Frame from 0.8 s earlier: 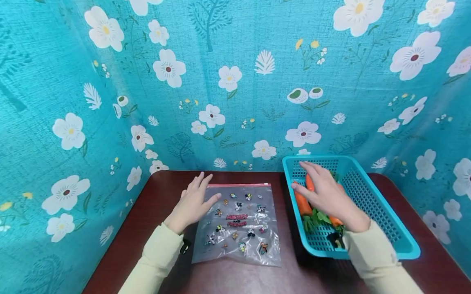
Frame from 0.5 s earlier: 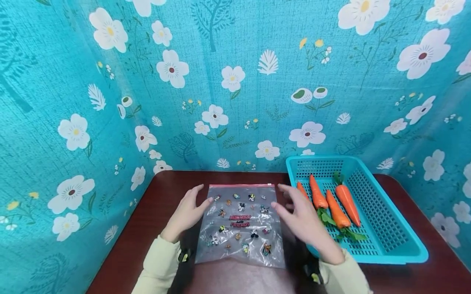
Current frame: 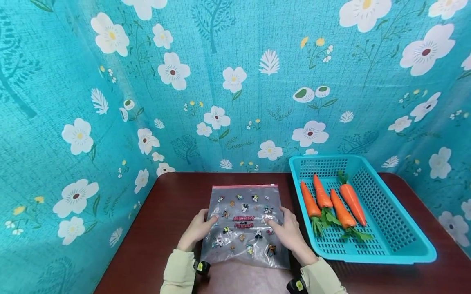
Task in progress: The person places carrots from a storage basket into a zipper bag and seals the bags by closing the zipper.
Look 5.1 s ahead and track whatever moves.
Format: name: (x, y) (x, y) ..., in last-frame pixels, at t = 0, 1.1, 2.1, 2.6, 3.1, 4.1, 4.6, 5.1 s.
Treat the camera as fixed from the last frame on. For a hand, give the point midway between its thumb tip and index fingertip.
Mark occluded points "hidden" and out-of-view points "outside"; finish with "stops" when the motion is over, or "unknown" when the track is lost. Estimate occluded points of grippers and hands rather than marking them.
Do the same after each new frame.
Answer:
clear cartoon-printed zipper bag with pink zipper: (244, 225) (246, 229) (246, 234) (242, 232) (243, 232) (246, 222) (253, 228) (258, 231)
left hand: (216, 213) (215, 217) (220, 218) (215, 218) (215, 208) (233, 211) (250, 234) (258, 218)
right hand: (279, 213) (284, 214) (285, 213) (283, 213) (282, 213) (276, 202) (272, 207) (264, 213)

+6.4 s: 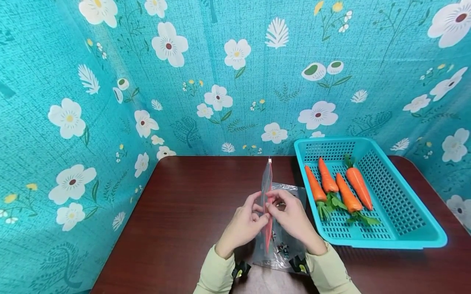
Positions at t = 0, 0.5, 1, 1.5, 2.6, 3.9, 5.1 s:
clear cartoon-printed zipper bag with pink zipper: (274, 229) (273, 227) (275, 225) (278, 225) (285, 228) stops
left hand: (270, 205) (266, 204) (260, 210) (255, 211) (257, 222) (258, 208) (261, 207)
right hand: (271, 201) (272, 205) (281, 203) (292, 200) (306, 197) (308, 201) (338, 154)

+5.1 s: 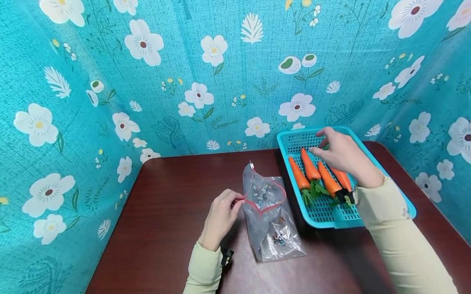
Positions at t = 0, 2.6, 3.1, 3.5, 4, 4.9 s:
orange carrot with green leaves: (309, 166) hidden (306, 163) (309, 152) (309, 142) (292, 136)

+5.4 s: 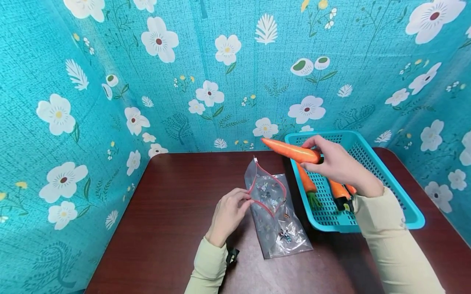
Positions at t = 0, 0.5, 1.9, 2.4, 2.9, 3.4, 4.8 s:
clear cartoon-printed zipper bag with pink zipper: (275, 214) (275, 214) (267, 213) (263, 209) (263, 206) (269, 192) (267, 194)
orange carrot with green leaves: (293, 152) (289, 167) (266, 189) (266, 183) (266, 180) (272, 175) (265, 191)
left hand: (256, 201) (256, 201) (256, 198) (253, 196) (248, 192) (243, 190) (241, 193)
right hand: (307, 158) (305, 169) (268, 183) (287, 189) (284, 184) (297, 171) (294, 166)

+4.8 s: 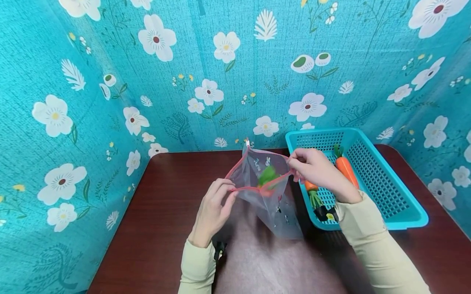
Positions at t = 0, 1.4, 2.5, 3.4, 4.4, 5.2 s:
clear cartoon-printed zipper bag with pink zipper: (267, 194) (264, 194) (270, 205) (277, 206) stops
orange carrot with green leaves: (266, 190) (256, 194) (261, 203) (265, 204) stops
left hand: (242, 192) (239, 189) (243, 190) (253, 193) (256, 195) (256, 198)
right hand: (295, 165) (294, 163) (296, 184) (301, 187) (339, 133) (348, 156)

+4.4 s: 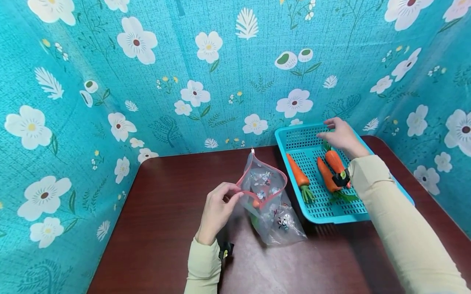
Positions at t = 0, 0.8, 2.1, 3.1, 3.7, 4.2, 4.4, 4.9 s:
orange carrot with green leaves: (337, 165) (336, 166) hidden (327, 146) (308, 138) (291, 141) (285, 145) (274, 156)
right hand: (325, 128) (336, 150) unknown

